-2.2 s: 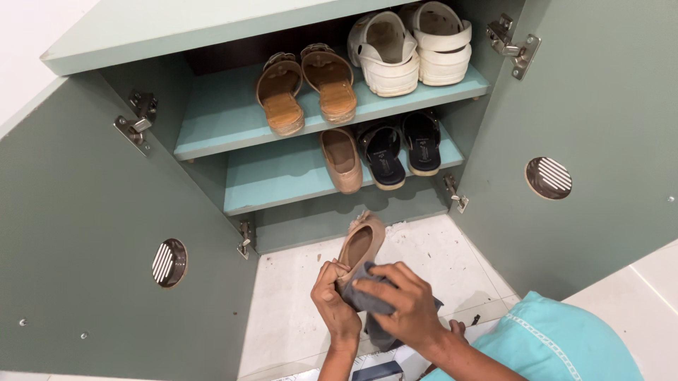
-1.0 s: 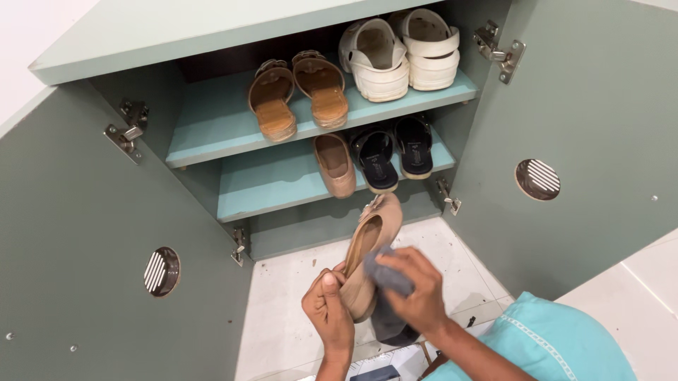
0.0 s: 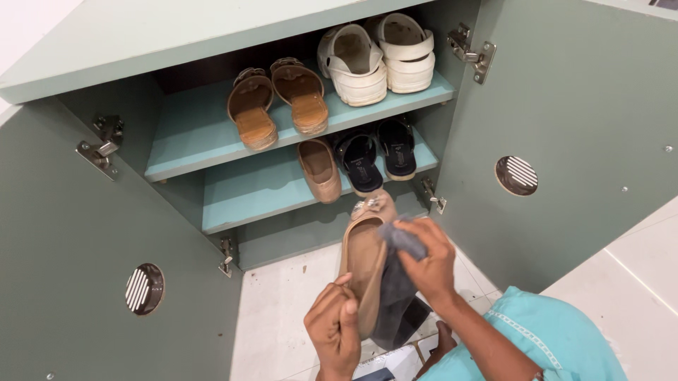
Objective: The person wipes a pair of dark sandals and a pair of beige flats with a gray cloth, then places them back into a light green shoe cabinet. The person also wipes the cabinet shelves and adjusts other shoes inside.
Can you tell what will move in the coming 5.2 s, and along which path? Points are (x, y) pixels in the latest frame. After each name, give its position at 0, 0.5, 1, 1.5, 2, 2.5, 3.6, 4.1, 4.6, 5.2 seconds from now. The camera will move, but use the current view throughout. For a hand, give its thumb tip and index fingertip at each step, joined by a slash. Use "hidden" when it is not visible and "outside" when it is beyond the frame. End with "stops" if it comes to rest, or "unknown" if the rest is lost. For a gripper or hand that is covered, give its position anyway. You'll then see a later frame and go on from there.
beige flat shoe with bow: (364, 261) (379, 265) (383, 262) (385, 259) (382, 257) (400, 263) (364, 233) (347, 241) (355, 243) (343, 246)
gray cloth: (398, 284) (424, 267) (428, 264) (427, 267) (426, 277) (439, 269) (377, 269) (359, 281) (372, 273) (356, 298)
left hand: (351, 295)/(350, 313) (371, 306)/(363, 324) (357, 304)/(355, 323) (360, 310)/(357, 327) (425, 328)/(395, 340) (394, 308)/(380, 283) (356, 272)/(373, 279) (331, 275)/(355, 270) (339, 276)/(360, 275) (326, 272)/(349, 271)
right hand: (403, 248)/(399, 224) (422, 231)/(415, 212) (434, 223)/(429, 203) (438, 217)/(439, 198) (401, 244)/(420, 219) (417, 236)/(426, 218) (366, 291)/(375, 245) (361, 306)/(349, 286) (371, 285)/(363, 270) (365, 311)/(352, 300)

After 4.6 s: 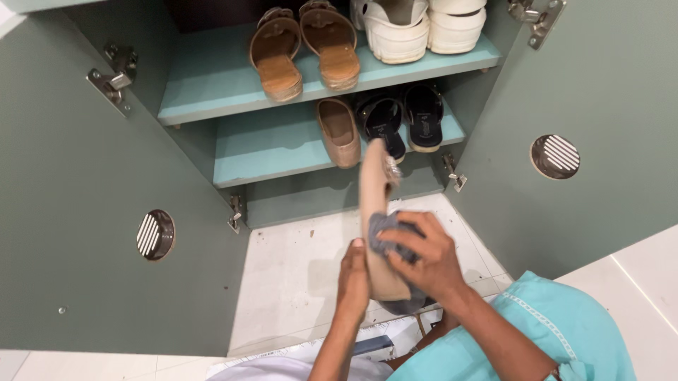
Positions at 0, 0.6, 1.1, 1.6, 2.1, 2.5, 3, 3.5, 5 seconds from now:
beige flat shoe with bow: (374, 212) (362, 213) (407, 242) (420, 242) (423, 248) (417, 248) (414, 243) (407, 240) (375, 215)
gray cloth: (394, 241) (375, 265) (429, 242) (460, 230) (465, 233) (460, 236) (464, 226) (460, 231) (416, 247)
left hand: (355, 243)/(375, 244) (343, 237)/(364, 239) (389, 251)/(388, 253) (397, 256)/(386, 254) (396, 257)/(390, 256) (387, 253)/(398, 271) (378, 250)/(404, 261) (369, 247)/(392, 253) (352, 242)/(392, 248)
right hand: (391, 254)/(385, 237) (383, 279)/(371, 266) (424, 224)/(418, 207) (471, 190)/(470, 172) (489, 184)/(487, 166) (487, 188)/(482, 171) (474, 188)/(480, 164) (473, 195)/(464, 179) (419, 232)/(417, 215)

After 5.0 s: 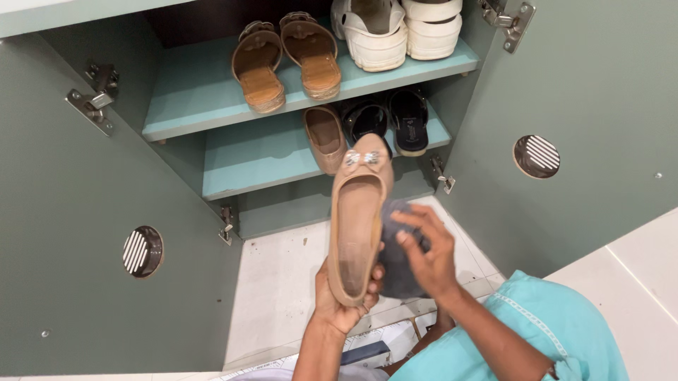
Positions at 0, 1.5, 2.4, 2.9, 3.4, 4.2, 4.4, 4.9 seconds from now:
beige flat shoe with bow: (358, 220) (360, 223) (346, 226) (346, 230) (353, 232) (358, 211) (353, 208) (366, 224)
gray cloth: (398, 250) (399, 253) (375, 273) (378, 271) (386, 272) (401, 259) (397, 262) (421, 261)
left hand: (336, 248)/(376, 252) (340, 248)/(381, 254) (308, 240)/(355, 243) (318, 239)/(360, 241) (323, 239)/(366, 247) (319, 237)/(364, 243) (316, 236)/(361, 240) (334, 236)/(383, 252)
right hand: (401, 235)/(397, 218) (402, 232)/(398, 217) (373, 281)/(364, 280) (375, 276)/(369, 272) (382, 269)/(377, 260) (395, 278)/(393, 268) (393, 289)/(390, 277) (412, 232)/(398, 217)

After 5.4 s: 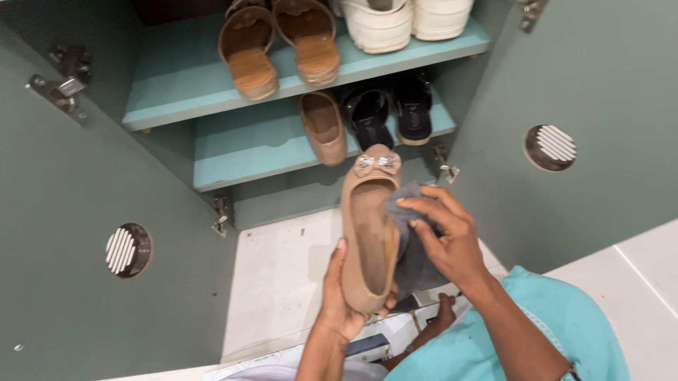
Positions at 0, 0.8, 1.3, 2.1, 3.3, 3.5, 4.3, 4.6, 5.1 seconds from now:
beige flat shoe with bow: (370, 230) (348, 228) (362, 233) (361, 232) (372, 221) (347, 214) (295, 190) (292, 167) (289, 154)
gray cloth: (413, 239) (388, 265) (400, 252) (407, 251) (389, 230) (365, 260) (388, 284) (387, 288) (388, 291)
left hand: (337, 238)/(389, 257) (318, 241)/(370, 255) (325, 244)/(382, 263) (335, 247)/(369, 253) (386, 263)/(356, 257) (347, 250)/(342, 251) (269, 211)/(302, 207) (266, 182)/(308, 188) (261, 175)/(291, 177)
right hand: (415, 220)/(404, 200) (389, 251)/(384, 237) (398, 243)/(400, 228) (406, 236)/(402, 222) (395, 245)/(385, 231) (378, 276)/(362, 264) (381, 256)/(372, 243) stops

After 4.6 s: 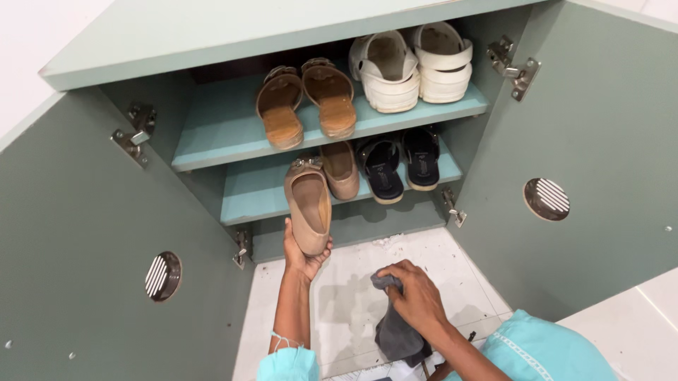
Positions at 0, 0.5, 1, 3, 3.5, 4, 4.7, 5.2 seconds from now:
beige flat shoe with bow: (309, 205) (306, 193) (308, 187) (306, 182) stops
left hand: (285, 219)/(323, 224) (281, 212)/(307, 213) (323, 211)/(297, 204) outside outside outside outside/(220, 371) (297, 287)/(287, 277)

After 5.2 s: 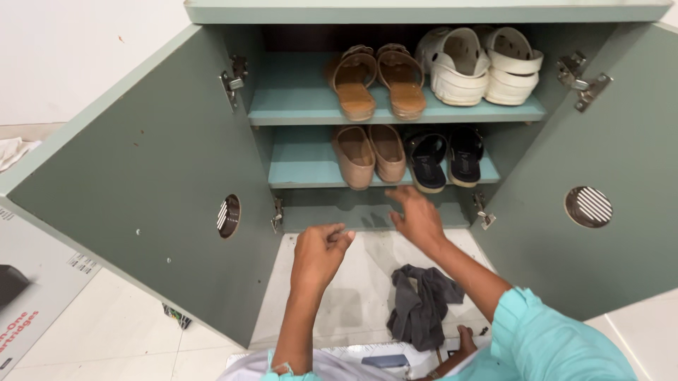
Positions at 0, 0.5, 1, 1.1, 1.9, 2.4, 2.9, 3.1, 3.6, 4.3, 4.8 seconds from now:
gray cloth: (422, 304) (432, 295) (322, 218) (312, 216) (281, 17) (171, 80) (211, 84) (216, 124) (296, 207) (320, 213) (316, 214)
brown sandal: (355, 84) (355, 84) (355, 84) (355, 84) (355, 84) (355, 84) (355, 84) (355, 84) (355, 84) (344, 64) (294, 62)
left hand: (353, 234)/(341, 225) (331, 222)/(305, 200) (313, 202)/(332, 198) (296, 203)/(322, 195) (236, 207)/(238, 186) (233, 220)/(216, 210) (233, 210)/(195, 183) (244, 204)/(207, 177) (287, 202)/(282, 183) (314, 203)/(310, 190) (310, 203)/(305, 189)
right hand: (395, 217)/(393, 198) (412, 297)/(411, 263) (324, 228)/(322, 181) (313, 240)/(306, 184) (335, 32)/outside (234, 105)/(203, 59) (246, 113)/(227, 68) (256, 150)/(226, 113) (337, 91)/(338, 80) (329, 104)/(361, 95) (282, 106)/(312, 96)

